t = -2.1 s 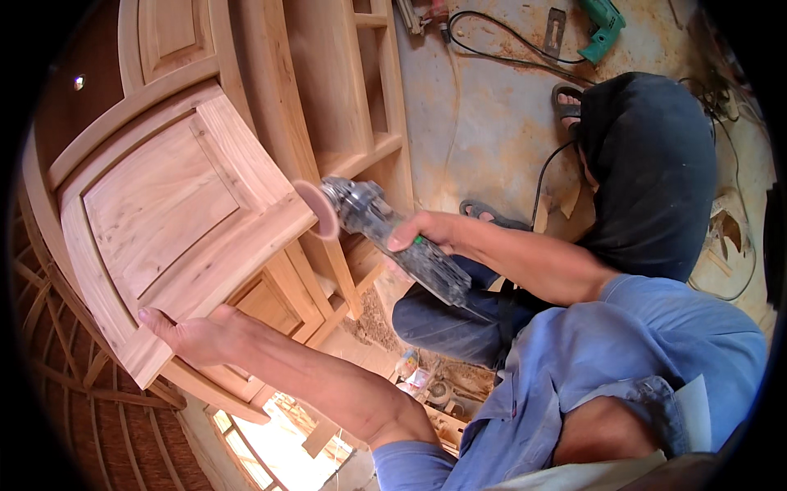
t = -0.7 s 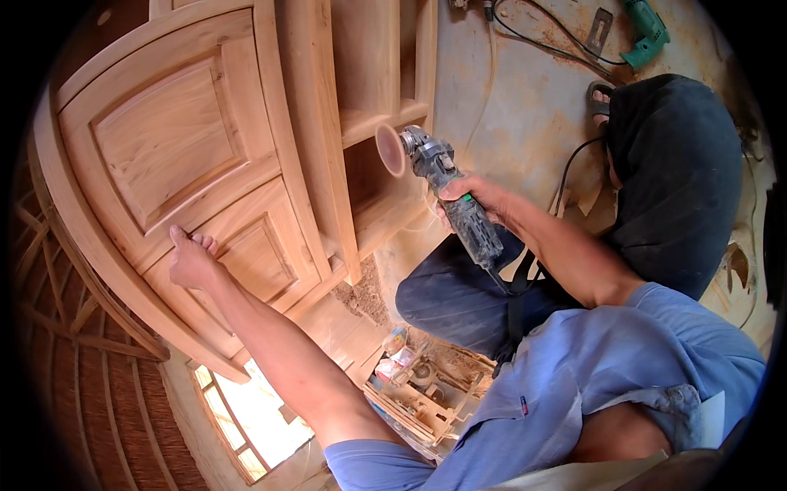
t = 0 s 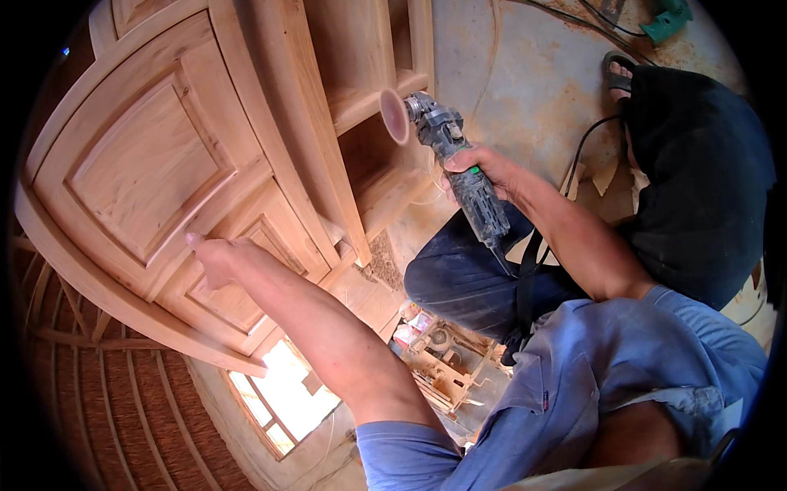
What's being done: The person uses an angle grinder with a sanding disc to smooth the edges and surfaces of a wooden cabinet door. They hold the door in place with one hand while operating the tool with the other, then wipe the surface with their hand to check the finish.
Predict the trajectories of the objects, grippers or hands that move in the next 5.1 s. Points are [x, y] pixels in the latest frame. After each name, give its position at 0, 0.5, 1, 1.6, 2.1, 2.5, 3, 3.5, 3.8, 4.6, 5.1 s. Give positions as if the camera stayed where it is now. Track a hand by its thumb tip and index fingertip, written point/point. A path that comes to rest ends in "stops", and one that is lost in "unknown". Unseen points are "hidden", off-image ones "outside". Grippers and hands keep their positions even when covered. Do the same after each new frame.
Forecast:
grey angle grinder with sanding disc: [460, 163] [461, 160] [459, 163] [452, 178] [424, 239] [418, 242] [414, 240] [410, 246] [410, 241] [403, 263] [418, 219]
wooden panelled cabinet door: [243, 277] [243, 277] [245, 267] [250, 279] [261, 295] [262, 297] stops
left hand: [192, 236]/[209, 267] [197, 232]/[216, 251] [204, 233]/[221, 270] [222, 274]/[227, 284] [146, 343]/[172, 330] [160, 347]/[167, 341] [170, 353]/[166, 345] [170, 353]/[172, 347] [168, 352]/[168, 344] [167, 351]/[163, 341] [163, 340]/[168, 337]
right hand: [449, 165]/[443, 166] [452, 160]/[445, 165] [451, 163]/[445, 166] [444, 180]/[437, 182] [419, 245]/[410, 244] [412, 252]/[401, 250] [409, 247]/[401, 246] [406, 252]/[396, 253] [407, 250]/[396, 247] [396, 265]/[394, 271] [421, 223]/[405, 224]

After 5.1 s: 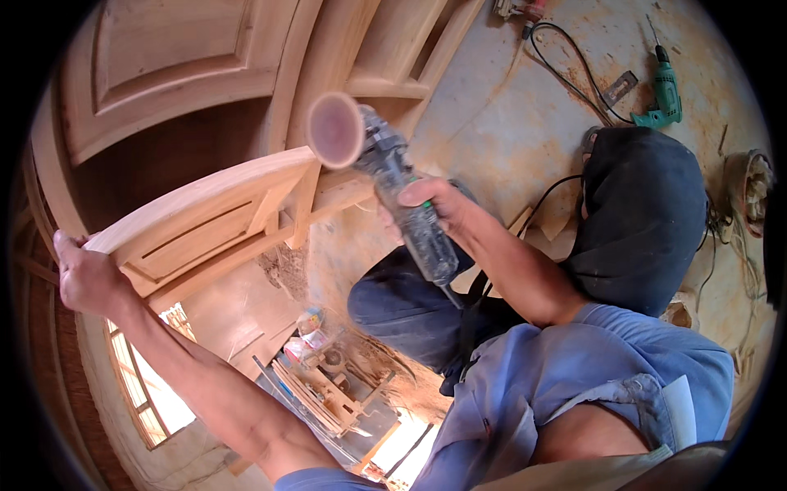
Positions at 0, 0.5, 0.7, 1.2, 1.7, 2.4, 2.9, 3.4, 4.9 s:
grey angle grinder with sanding disc: [402, 196] [436, 157] [437, 150] [434, 162] [419, 153] [419, 180] [419, 143] [427, 184] [492, 161]
wooden panelled cabinet door with knots: [172, 37] [172, 37] [164, 31] [152, 51] [173, 36] [192, 15] [185, 18] [192, 11] [181, 7]
wooden panelled cabinet door: [199, 227] [173, 203] [187, 212] [187, 212] [187, 212] [187, 212] [187, 212] [187, 212] [177, 210]
left hand: [67, 234]/[73, 236] [128, 93]/[119, 114] [132, 87]/[133, 105] [144, 100]/[137, 146] [151, 72]/[155, 79] [161, 58]/[165, 74] [160, 66]/[160, 86] [168, 65]/[159, 116] [224, 121]/[208, 88]
right hand: [407, 199]/[384, 199] [441, 155]/[416, 157] [441, 155]/[418, 154] [437, 160]/[414, 159] [425, 157]/[402, 157] [426, 196]/[395, 184] [421, 142]/[396, 144] [428, 192]/[410, 187] [487, 155]/[481, 160]

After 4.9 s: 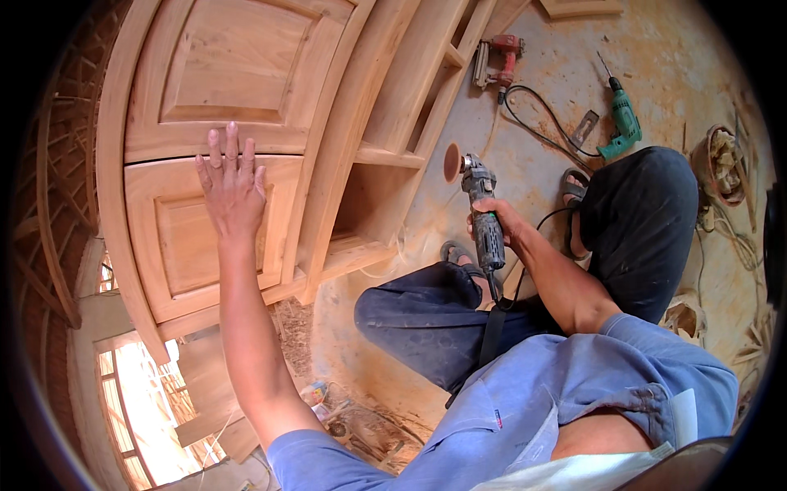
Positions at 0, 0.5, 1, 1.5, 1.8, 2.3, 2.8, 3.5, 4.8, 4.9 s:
grey angle grinder with sanding disc: [482, 210] [485, 209] [484, 207] [485, 204] [486, 203] [486, 198] [483, 222] [468, 223] [496, 246] [515, 227]
left hand: [259, 167]/[250, 136] [257, 164]/[248, 132] [268, 168]/[254, 137] [284, 166]/[268, 135] [290, 173]/[270, 144] [451, 188]/[447, 188] [469, 198]/[483, 204] [464, 203]/[471, 212] [478, 268]/[447, 249] [427, 293]/[397, 277]
right hand: [477, 205]/[473, 211] [478, 203]/[473, 212] [478, 201]/[473, 209] [481, 199]/[476, 210] [481, 197]/[475, 207] [483, 193]/[475, 200] [477, 222]/[470, 226] [466, 226]/[457, 227] [497, 232]/[501, 235] [504, 229]/[508, 232]

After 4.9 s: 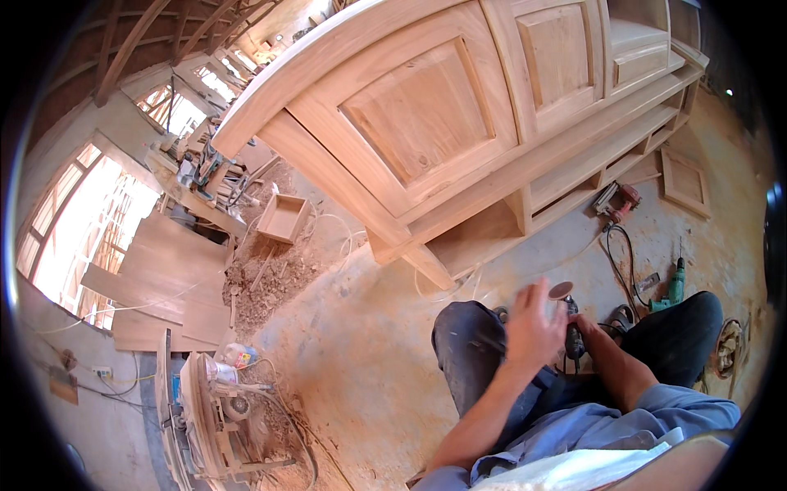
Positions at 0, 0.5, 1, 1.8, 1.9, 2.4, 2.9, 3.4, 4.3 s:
grey angle grinder with sanding disc: [571, 323] [564, 314] [548, 331] [555, 317] [563, 301] [562, 306] [569, 293] [596, 266] hidden
wooden panelled cabinet door with knots: [556, 52] [556, 52] [556, 52] [556, 52] [556, 52] [549, 49] [599, 64] [551, 53] [554, 51]
left hand: [557, 306]/[541, 279] [468, 322]/[447, 307] [443, 327]/[420, 319] [487, 261]/[472, 241] [521, 203]/[514, 178] [514, 128]/[522, 114] [582, 150]/[578, 139] [526, 126]/[524, 119] [505, 144]/[472, 125]
right hand: [563, 319]/[561, 325] [561, 316]/[558, 324] [543, 333]/[539, 339] [557, 342]/[561, 339] [566, 330]/[570, 326] [560, 330]/[567, 325] [568, 312]/[578, 309] [593, 268]/[598, 263] [541, 122]/[543, 111]

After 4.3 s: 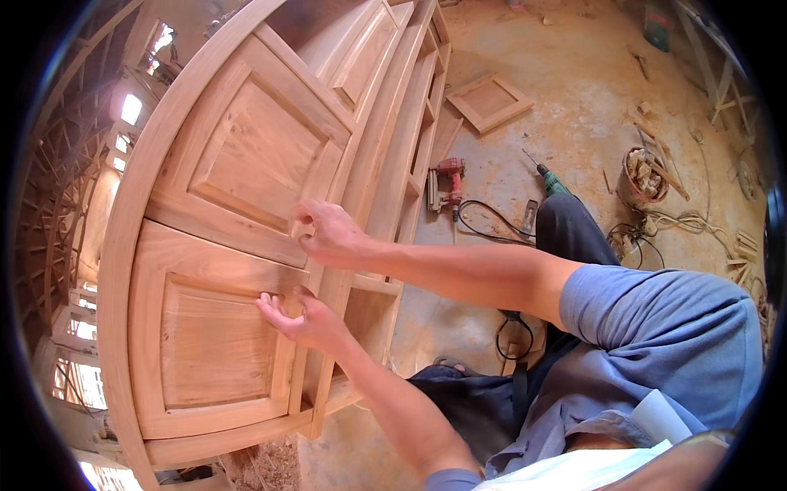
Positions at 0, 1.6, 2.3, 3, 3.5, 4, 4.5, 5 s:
wooden panelled cabinet door with knots: [264, 153] [258, 175] [332, 132] [276, 165] [260, 156] [257, 152] [259, 161] [259, 161]
wooden panelled cabinet door: [219, 341] [248, 414] [205, 358] [203, 349] [203, 349] [208, 340] [216, 340] [216, 340]
left hand: [295, 294]/[259, 299] [368, 404]/[329, 412] [299, 271]/[268, 266] [315, 301]/[314, 284] [291, 287]/[252, 304] [279, 287]/[248, 308] [282, 287]/[252, 307] [284, 297]/[253, 316]
right hand: [307, 236]/[302, 222] [309, 212]/[298, 203] [381, 188]/[359, 179] [345, 229]/[329, 213] [290, 254]/[293, 225] [281, 259]/[281, 226] [285, 253]/[281, 226] [311, 234]/[303, 224]

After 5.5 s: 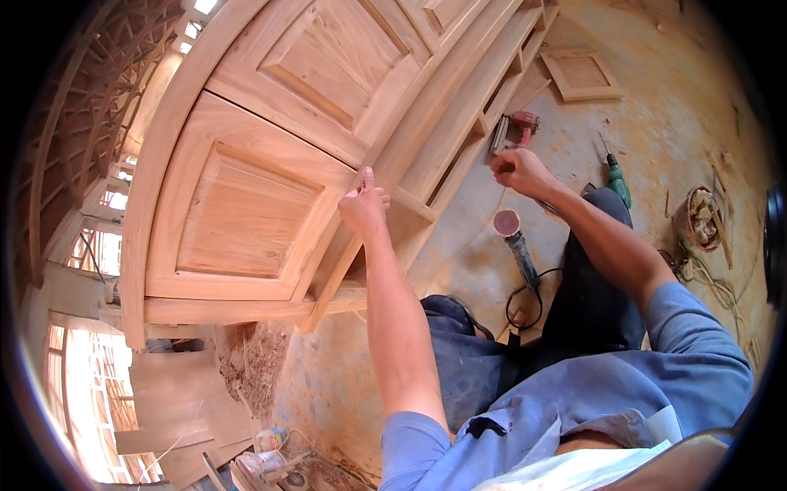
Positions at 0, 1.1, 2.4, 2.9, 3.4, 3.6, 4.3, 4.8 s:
left hand: [367, 167]/[377, 189] [356, 171]/[367, 195] [350, 177]/[365, 198] [354, 175]/[365, 194] [354, 180]/[363, 201] [349, 177]/[362, 194] [351, 174]/[363, 193] [353, 173]/[369, 193]
right hand: [499, 177]/[496, 171] [512, 187]/[508, 179] [513, 195]/[507, 187] [519, 193]/[513, 184] [520, 197]/[513, 190] [519, 196]/[513, 191] [525, 203]/[518, 199] [518, 209]/[515, 206]

